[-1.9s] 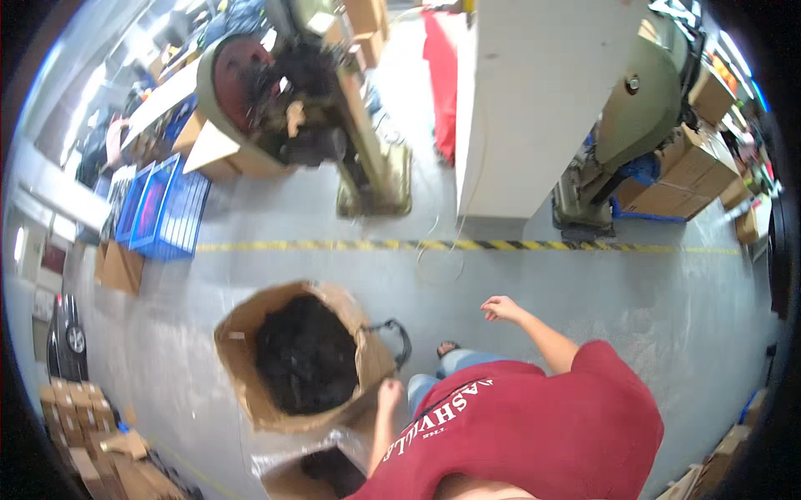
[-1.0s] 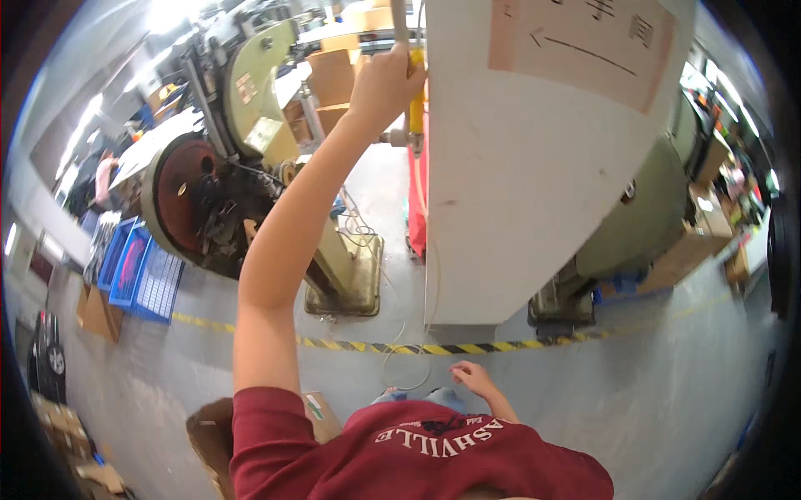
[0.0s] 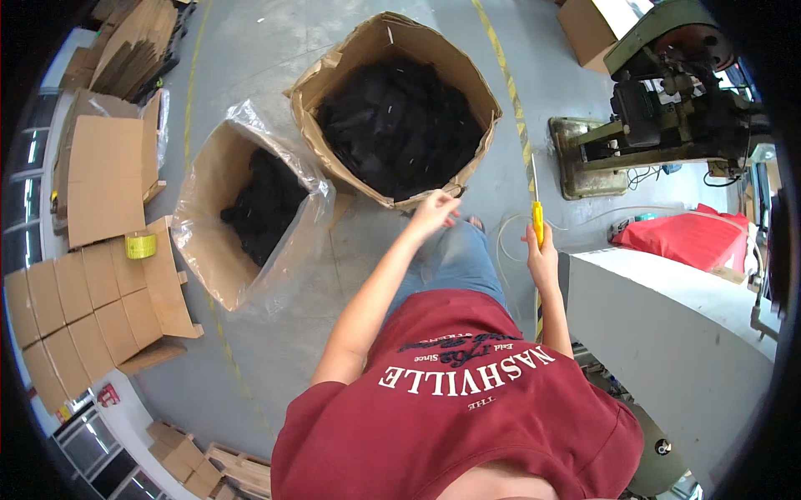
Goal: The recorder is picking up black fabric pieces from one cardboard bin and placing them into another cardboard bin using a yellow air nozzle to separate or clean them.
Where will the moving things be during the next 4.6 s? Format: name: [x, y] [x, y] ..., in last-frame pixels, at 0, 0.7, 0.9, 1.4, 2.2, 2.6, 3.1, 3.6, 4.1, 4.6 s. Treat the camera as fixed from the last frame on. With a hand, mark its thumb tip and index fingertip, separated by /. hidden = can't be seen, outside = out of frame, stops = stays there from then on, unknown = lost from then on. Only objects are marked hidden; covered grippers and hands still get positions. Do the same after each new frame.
yellow air blow gun: [538, 219] [529, 227] [506, 225] [511, 265] [542, 288] [516, 262] [423, 242] [440, 238] [476, 230] [493, 253]
black fabric piece: hidden hidden [442, 120] [520, 179] [482, 205] [278, 164] hidden hidden hidden hidden
black fabric piece: hidden hidden hidden hidden hidden hidden hidden [423, 116] [458, 143] [467, 136]
left hand: [460, 200]/[455, 203] [409, 155]/[416, 149] [435, 113]/[426, 106] [514, 156]/[504, 153] [491, 180]/[481, 171] [261, 154]/[241, 153] [381, 132]/[396, 125] [408, 117]/[410, 104] [453, 119]/[448, 137] [470, 146]/[479, 159]
right hand: [530, 228]/[539, 220] [525, 228]/[521, 233] [514, 228]/[497, 237] [518, 268]/[491, 276] [549, 291]/[528, 306] [529, 260]/[501, 269] [433, 236]/[410, 250] [440, 235]/[423, 242] [490, 231]/[478, 239] [517, 262]/[497, 263]

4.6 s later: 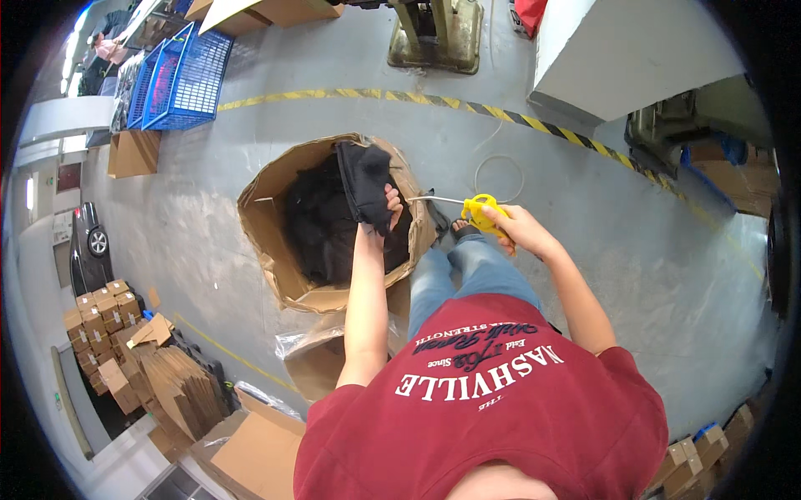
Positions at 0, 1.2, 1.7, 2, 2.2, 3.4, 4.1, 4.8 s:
yellow air blow gun: [482, 211] [461, 240] [474, 272] [452, 239] [441, 217] [461, 182] [443, 243] [464, 251]
black fabric piece: hidden hidden [359, 207] [367, 179] [357, 181] [348, 221] [311, 373] hidden
left hand: [378, 183]/[392, 180] [347, 273]/[343, 272] [368, 227]/[374, 220] [355, 199]/[348, 197] [349, 194]/[347, 199] [367, 229]/[364, 223] [306, 378]/[308, 387] [346, 249]/[344, 241]
right hand: [498, 193]/[497, 208] [464, 235]/[462, 255] [476, 265]/[472, 286] [456, 231]/[459, 241] [438, 217]/[448, 225] [460, 183]/[467, 199] [440, 240]/[453, 255] [462, 248]/[461, 259]

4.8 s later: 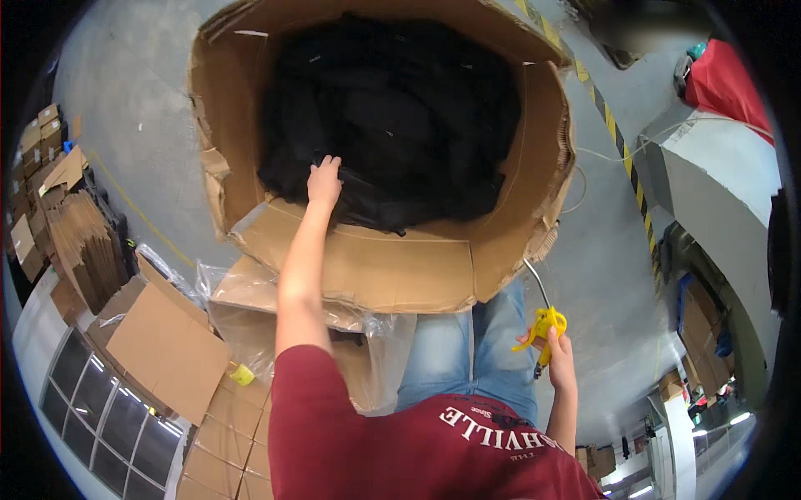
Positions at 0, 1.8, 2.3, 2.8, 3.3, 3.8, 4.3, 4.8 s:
yellow air blow gun: [547, 325] [585, 331] [595, 331] [601, 295] [542, 311] [522, 318] [554, 289] [552, 341]
black fabric piece: hidden [423, 250] [410, 276] [317, 325] hidden hidden hidden hidden
black fabric piece: hidden hidden hidden hidden hidden hidden [364, 166] [396, 251]
left hand: [337, 177]/[339, 161] [383, 276]/[403, 274] [371, 281]/[383, 257] [298, 345]/[289, 322] [340, 269]/[330, 245] [352, 181]/[371, 178] [341, 204]/[312, 166] [346, 275]/[311, 255]
right hand: [551, 327]/[532, 325] [602, 335]/[586, 324] [606, 344]/[593, 322] [608, 308]/[587, 304] [544, 319]/[528, 326] [519, 317]/[506, 315] [542, 305]/[541, 314] [543, 367]/[545, 347]

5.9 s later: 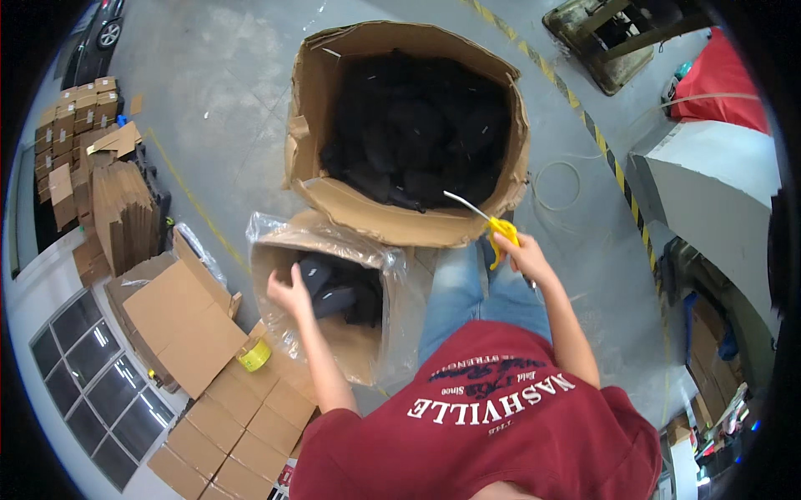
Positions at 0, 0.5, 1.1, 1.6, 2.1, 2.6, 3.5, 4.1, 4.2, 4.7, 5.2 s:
yellow air blow gun: [502, 232] [509, 276] [509, 222] [518, 213] [488, 219] [474, 223] [453, 217] [456, 217] [477, 204] [480, 204] [525, 235]
black fabric piece: hidden [424, 124] [397, 152] [381, 140] [366, 144] [372, 141] [363, 138] [364, 143] [358, 156] [293, 245] hidden
left hand: [303, 264]/[284, 269] [438, 125]/[418, 142] [394, 156]/[359, 148] [373, 147]/[354, 135] [347, 143]/[350, 125] [353, 127]/[355, 133] [351, 126]/[366, 123] [358, 131]/[342, 110] [347, 127]/[349, 111] [277, 227]/[281, 209] [384, 180]/[384, 173]
right hand: [498, 239]/[500, 252] [502, 274]/[499, 277] [496, 234]/[502, 247] [505, 227]/[515, 237] [474, 225]/[487, 240] [458, 230]/[471, 245] [432, 227]/[451, 240] [442, 220]/[458, 237] [454, 210]/[464, 229] [478, 208]/[475, 214] [522, 230]/[507, 241]

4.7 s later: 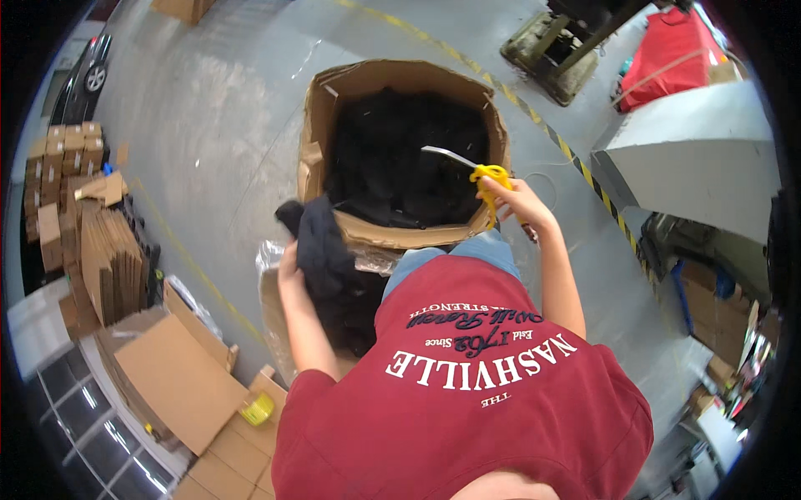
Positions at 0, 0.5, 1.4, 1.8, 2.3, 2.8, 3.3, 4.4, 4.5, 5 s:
yellow air blow gun: [491, 180] [525, 213] [496, 206] [498, 183] [483, 191] [528, 209] [525, 259] [500, 189] [513, 175] [482, 178]
black fabric piece: hidden hidden [420, 147] [412, 162] [395, 194] hidden hidden hidden hidden hidden
black fabric piece: hidden hidden hidden hidden hidden hidden hidden [384, 189] [388, 187] [403, 207]
left hand: [307, 235]/[309, 221] [397, 195]/[395, 191] [415, 148]/[407, 142] [399, 162]/[409, 158] [372, 197]/[381, 184] [349, 245]/[340, 246] [426, 188]/[418, 169] [343, 187]/[354, 167] [349, 183]/[354, 163] [375, 185]/[392, 186]
right hand: [492, 179]/[487, 192] [522, 209]/[511, 224] [499, 196]/[505, 218] [491, 185]/[498, 205] [474, 205]/[487, 218] [517, 213]/[514, 225] [519, 257]/[513, 262] [497, 182]/[508, 196] [502, 185]/[514, 199] [478, 184]/[491, 195]

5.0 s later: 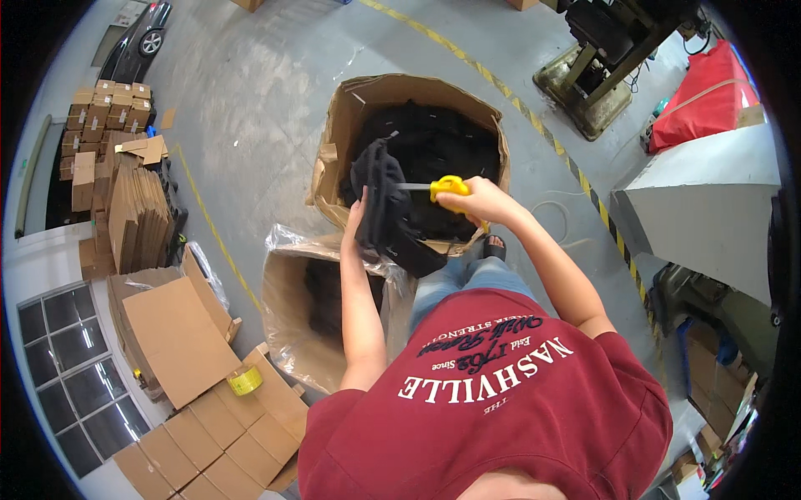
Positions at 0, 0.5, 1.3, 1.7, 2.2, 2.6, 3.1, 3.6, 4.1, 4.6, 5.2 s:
yellow air blow gun: [451, 191] [463, 197] [468, 215] [490, 273] [505, 288] [481, 225] [465, 181] [450, 205] [504, 242] [524, 260] [479, 197]
black fabric piece: [386, 210] [362, 212] [316, 303] hidden hidden hidden hidden hidden hidden hidden hidden
black fabric piece: hidden hidden hidden hidden [434, 152] [402, 151] [377, 169] [379, 174] hidden hidden hidden
black fabric piece: hidden hidden hidden hidden hidden hidden hidden hidden hidden [465, 178] [415, 152]
left hand: [361, 187]/[381, 190] [359, 207]/[376, 199] [300, 288]/[287, 302] [437, 178]/[433, 189] [445, 154]/[429, 154] [404, 170]/[381, 161] [358, 166]/[369, 166] [368, 187]/[355, 177] [368, 241]/[355, 236] [478, 184]/[453, 177] [405, 144]/[402, 146]
right hand: [443, 196]/[461, 208] [455, 201]/[469, 217] [461, 219]/[466, 231] [484, 273]/[484, 277] [497, 284]/[494, 288] [477, 218]/[482, 236] [448, 190]/[459, 202] [437, 203]/[448, 216] [496, 240]/[496, 255] [516, 257]/[513, 263] [476, 193]/[480, 212]

